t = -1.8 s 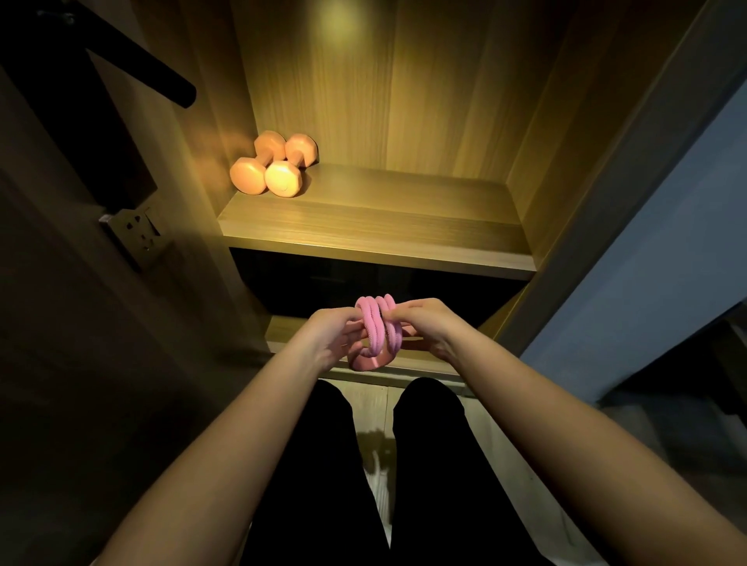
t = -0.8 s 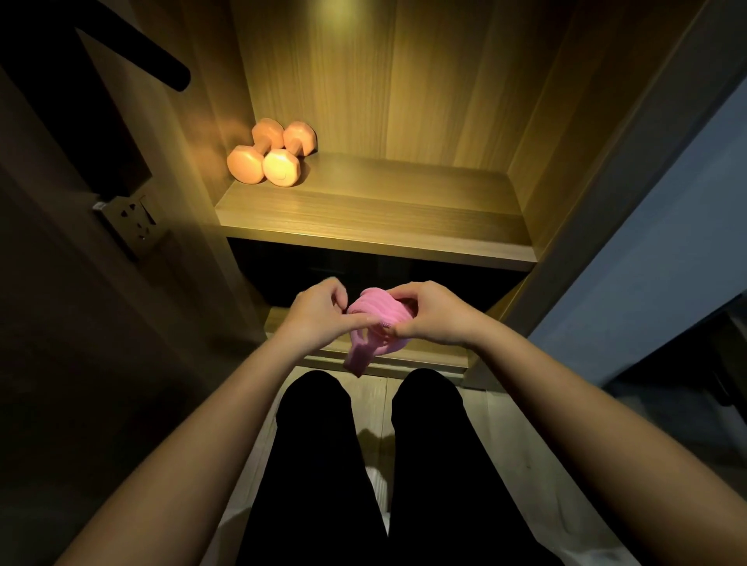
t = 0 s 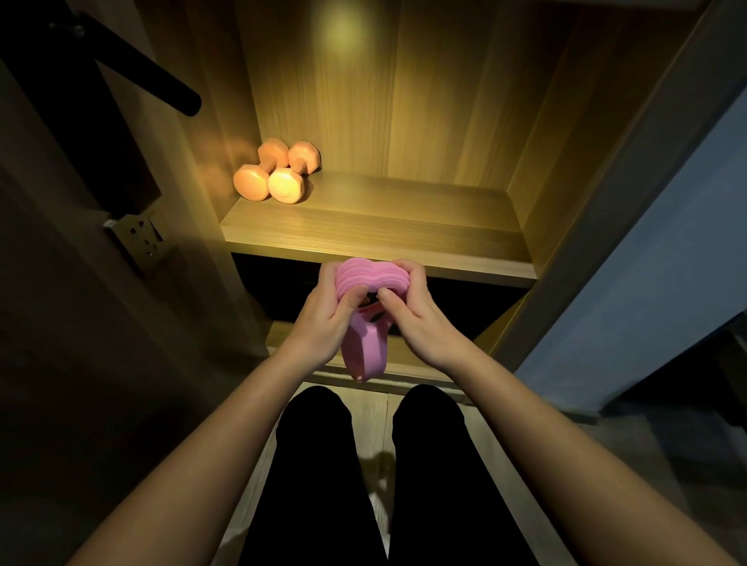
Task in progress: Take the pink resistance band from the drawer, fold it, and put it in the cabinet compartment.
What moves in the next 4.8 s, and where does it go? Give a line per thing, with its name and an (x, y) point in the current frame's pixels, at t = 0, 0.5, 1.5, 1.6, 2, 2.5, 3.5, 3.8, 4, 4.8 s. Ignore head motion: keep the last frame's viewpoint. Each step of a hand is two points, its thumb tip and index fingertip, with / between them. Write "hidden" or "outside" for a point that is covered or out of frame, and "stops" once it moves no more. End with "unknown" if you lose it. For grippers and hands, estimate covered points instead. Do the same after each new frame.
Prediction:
pink resistance band with heart-shaped handles: (369, 315) (363, 318) (365, 317) (367, 317) (374, 326) (371, 331) (365, 298) (364, 216) (359, 199) (331, 183)
left hand: (367, 275)/(355, 264) (367, 309)/(361, 278) (382, 299)/(356, 286) (381, 296)/(357, 285) (378, 302)/(358, 277) (355, 292)/(350, 285) (376, 292)/(365, 247) (368, 252)/(362, 242) (359, 218)/(350, 220) (323, 189)/(316, 193)
right hand: (378, 288)/(387, 264) (383, 313)/(381, 279) (386, 302)/(385, 274) (385, 305)/(385, 271) (393, 294)/(387, 270) (395, 303)/(387, 279) (377, 259)/(374, 247) (390, 174)/(386, 176) (380, 167)/(380, 172) (342, 167)/(346, 171)

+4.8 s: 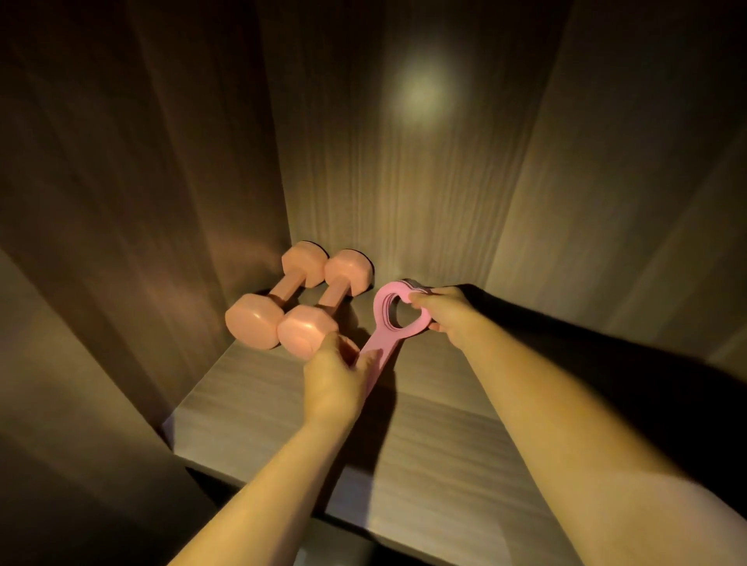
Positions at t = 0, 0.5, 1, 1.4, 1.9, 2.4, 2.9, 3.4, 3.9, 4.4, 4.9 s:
pink resistance band with heart-shaped handles: (386, 334) (373, 327) stops
left hand: (372, 347)/(357, 355) (371, 366)/(349, 349) (365, 370)/(334, 361) (367, 366)/(336, 360) (370, 357)/(339, 348) (363, 366)/(335, 360) (362, 372)/(341, 327) (352, 365)/(350, 323) (374, 438)/(350, 346) outside unknown
right hand: (407, 296)/(411, 297) (392, 292)/(398, 295) (401, 287)/(413, 296) (402, 286)/(418, 296) (420, 302)/(397, 300) (423, 308)/(396, 297) (422, 309)/(400, 290) (414, 309)/(408, 307) (473, 396)/(472, 342) outside unknown

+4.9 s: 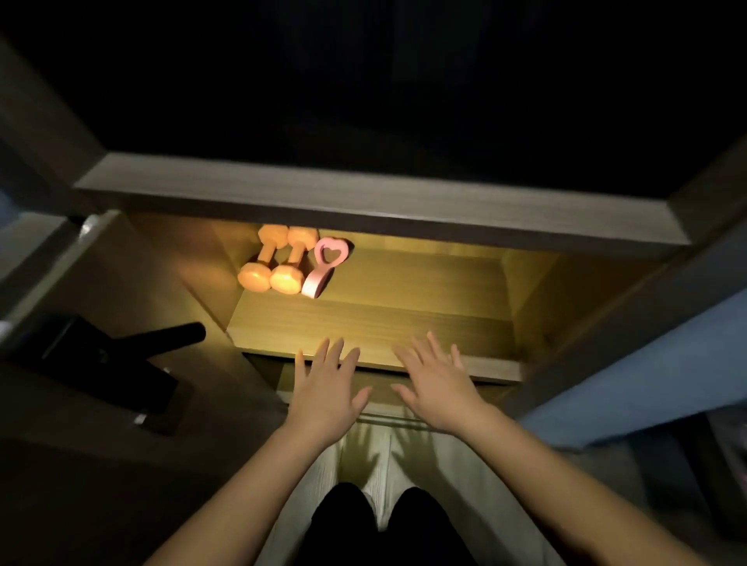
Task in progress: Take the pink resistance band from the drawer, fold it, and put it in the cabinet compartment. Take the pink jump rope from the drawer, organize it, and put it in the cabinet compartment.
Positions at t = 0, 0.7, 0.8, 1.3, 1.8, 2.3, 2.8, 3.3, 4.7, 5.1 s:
left hand: (372, 380)/(357, 340) (599, 449)/(593, 392) (672, 464)/(661, 406) outside outside outside outside/(744, 450) outside/(745, 454) outside outside
right hand: (391, 379)/(392, 338) (623, 458)/(642, 416) (699, 485)/(717, 444) outside outside outside outside outside outside outside

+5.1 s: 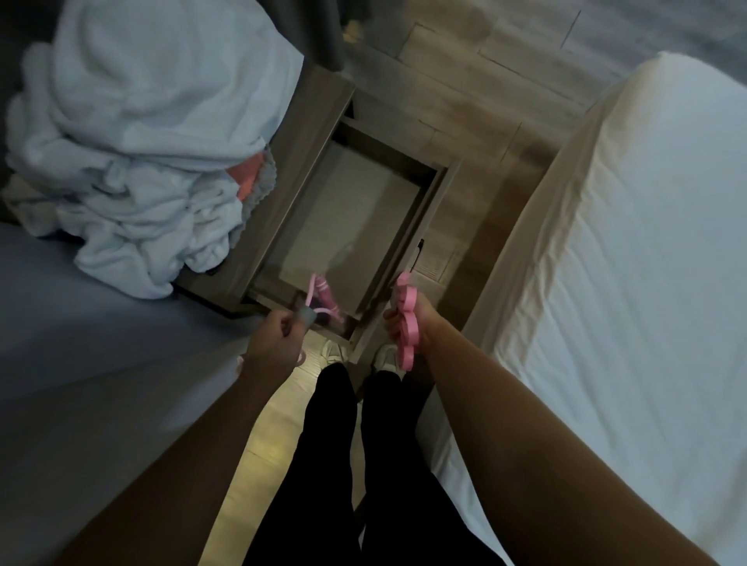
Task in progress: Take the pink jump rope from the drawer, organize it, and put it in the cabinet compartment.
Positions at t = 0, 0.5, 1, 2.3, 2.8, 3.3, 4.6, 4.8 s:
flat pink bundled loop band: (406, 317) (360, 290) (327, 270) hidden (324, 276) (318, 308) outside outside
pink figure-eight rope with handles and grey sleeve: (305, 315) (273, 312) (254, 335) (253, 306) (246, 308) (212, 366) outside outside
wooden nightstand drawer: (353, 236) (330, 221) (313, 211) hidden (310, 189) stops
left hand: (306, 313)/(302, 323) (279, 308)/(274, 317) (249, 341)/(250, 344) (251, 306)/(249, 314) (241, 304)/(237, 318) (200, 371)/(204, 388) outside outside
right hand: (401, 279)/(391, 304) (338, 261)/(344, 274) (301, 239)/(303, 255) unknown

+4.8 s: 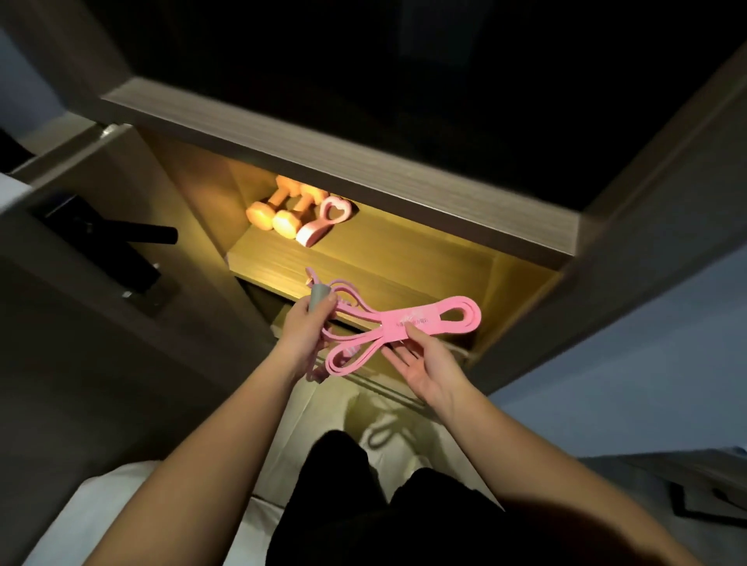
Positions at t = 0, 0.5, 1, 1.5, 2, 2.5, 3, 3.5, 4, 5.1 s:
flat pink bundled loop band: (399, 323) (357, 315) (317, 317) (311, 281) (306, 284) (279, 266) (265, 258) (270, 255) (263, 260) (252, 283)
pink figure-eight rope with handles and grey sleeve: (319, 299) (277, 304) (252, 327) (256, 305) (253, 305) (241, 303) (242, 300) (244, 300) (242, 301) (294, 335)
left hand: (338, 295)/(335, 309) (282, 294)/(286, 313) (257, 320)/(259, 334) (261, 301)/(262, 314) (258, 298)/(258, 313) (247, 297)/(248, 311) (248, 294)/(249, 306) (249, 295)/(249, 306) (248, 296)/(248, 309) (228, 341)/(227, 340)
right hand: (397, 329)/(397, 323) (364, 321)/(364, 316) (326, 317)/(331, 312) (319, 283)/(319, 284) (320, 293)/(324, 270) (292, 275)/(292, 257) (275, 265)/(272, 248) (280, 260)/(277, 243) (280, 272)/(278, 254) (368, 333)/(362, 339)

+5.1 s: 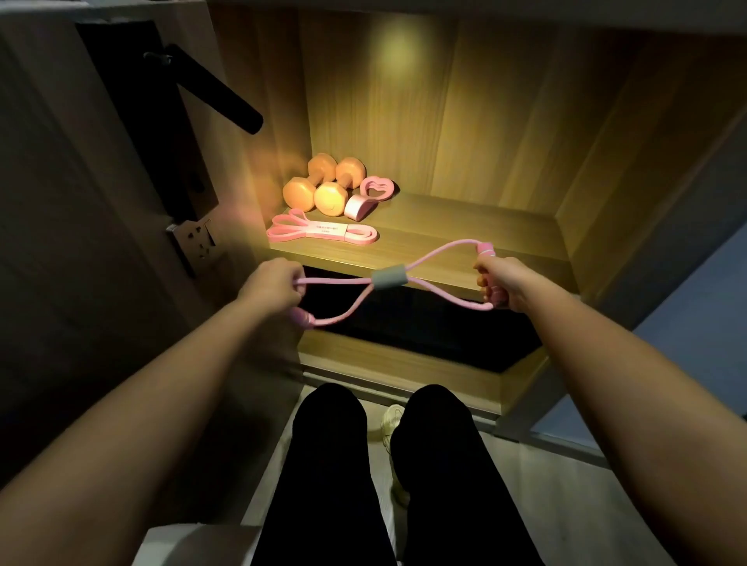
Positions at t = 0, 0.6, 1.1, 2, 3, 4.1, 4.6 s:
pink figure-eight rope with handles and grey sleeve: (389, 278) (398, 271) (409, 297) (388, 320) (390, 313) (388, 320) (388, 344)
left hand: (301, 298)/(302, 294) (298, 251)/(302, 274) (273, 300)/(271, 301) (332, 290)/(323, 296) (251, 288)/(257, 303) (341, 292)/(347, 297) (372, 318)/(373, 322)
right hand: (477, 267)/(475, 272) (480, 277)/(480, 278) (523, 288)/(525, 287) (459, 287)/(451, 280) (525, 314)/(515, 316) (438, 302)/(439, 303) (392, 313)/(397, 316)

